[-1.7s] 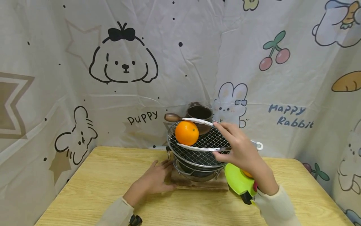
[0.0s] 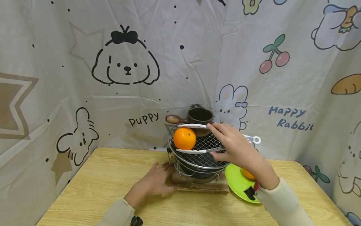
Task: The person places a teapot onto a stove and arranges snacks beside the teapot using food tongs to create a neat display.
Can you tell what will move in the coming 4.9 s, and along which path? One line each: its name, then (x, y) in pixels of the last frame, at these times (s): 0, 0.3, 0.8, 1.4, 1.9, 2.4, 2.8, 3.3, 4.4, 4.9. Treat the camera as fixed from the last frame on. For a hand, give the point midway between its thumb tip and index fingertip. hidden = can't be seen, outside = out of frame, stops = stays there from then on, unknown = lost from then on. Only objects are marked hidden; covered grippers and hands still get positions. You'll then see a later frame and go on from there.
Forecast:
white and steel food tongs: (212, 138) (212, 139) (211, 138) (211, 138) (211, 138) (214, 136) (225, 129) (247, 125) (268, 134) (279, 137)
right hand: (208, 139) (207, 139) (207, 139) (207, 139) (207, 138) (211, 135) (220, 130) (244, 125) (262, 135) (271, 137)

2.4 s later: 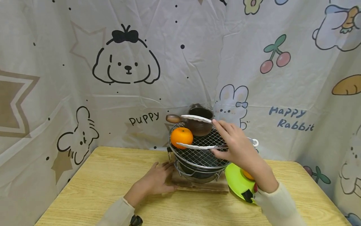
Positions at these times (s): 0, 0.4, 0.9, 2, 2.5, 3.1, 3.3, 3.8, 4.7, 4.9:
white and steel food tongs: (214, 136) (225, 129) (247, 125) (269, 134) (279, 137) (279, 145) (278, 148) (276, 152) (277, 157) (279, 156)
right hand: (212, 135) (220, 130) (244, 125) (262, 135) (271, 137) (270, 145) (268, 148) (265, 152) (264, 158) (266, 158)

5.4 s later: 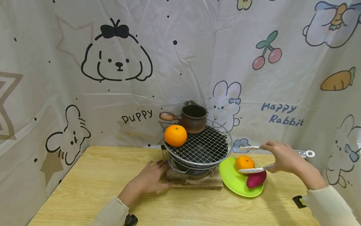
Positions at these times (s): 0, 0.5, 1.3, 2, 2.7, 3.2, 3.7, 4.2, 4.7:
white and steel food tongs: (272, 157) (271, 159) (271, 160) (268, 160) (268, 160) (266, 161) (267, 157) (267, 148) (268, 143)
orange: (245, 164) (245, 164) (244, 164) (239, 164) (238, 164) (236, 163) (236, 158) (234, 146) (235, 138)
right hand: (259, 158) (259, 161) (259, 161) (255, 162) (255, 163) (253, 162) (253, 157) (253, 148) (255, 142)

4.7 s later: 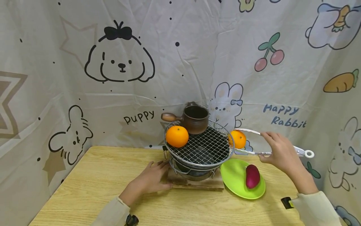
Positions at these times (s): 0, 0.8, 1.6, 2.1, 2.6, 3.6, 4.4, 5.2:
white and steel food tongs: (270, 144) (275, 134) (279, 125) (275, 123) (270, 120) (260, 124) (259, 125) (259, 127)
orange: (237, 139) (243, 124) (246, 109) (242, 108) (234, 111) (224, 122) (222, 127) (222, 129)
right hand: (257, 144) (264, 133) (268, 123) (265, 121) (260, 120) (250, 125) (247, 127) (246, 129)

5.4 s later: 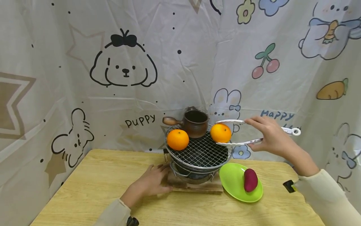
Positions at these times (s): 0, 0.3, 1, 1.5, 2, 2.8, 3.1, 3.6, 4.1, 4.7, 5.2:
white and steel food tongs: (256, 131) (254, 131) (251, 131) (250, 132) (251, 133) (251, 135) (251, 136) (254, 134) (266, 135) (274, 140) (275, 145)
right hand: (244, 133) (242, 134) (240, 133) (239, 134) (240, 134) (242, 136) (242, 136) (245, 135) (259, 136) (266, 141) (264, 147)

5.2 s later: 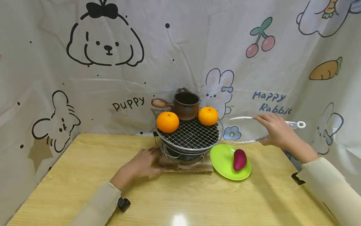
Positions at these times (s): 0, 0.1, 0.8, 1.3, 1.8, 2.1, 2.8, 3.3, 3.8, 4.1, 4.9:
white and steel food tongs: (265, 128) (265, 130) (267, 133) (270, 138) (267, 141) (263, 142) (258, 141) (256, 141) (256, 141) stops
purple sweet potato: (240, 159) (240, 159) (240, 159) (240, 159) (235, 158) (236, 158) (234, 155) (233, 155) (232, 154) (232, 154) (229, 153)
right hand: (254, 130) (254, 131) (258, 135) (261, 139) (259, 143) (256, 144) (250, 143) (249, 143) (249, 143) (248, 144) (245, 145)

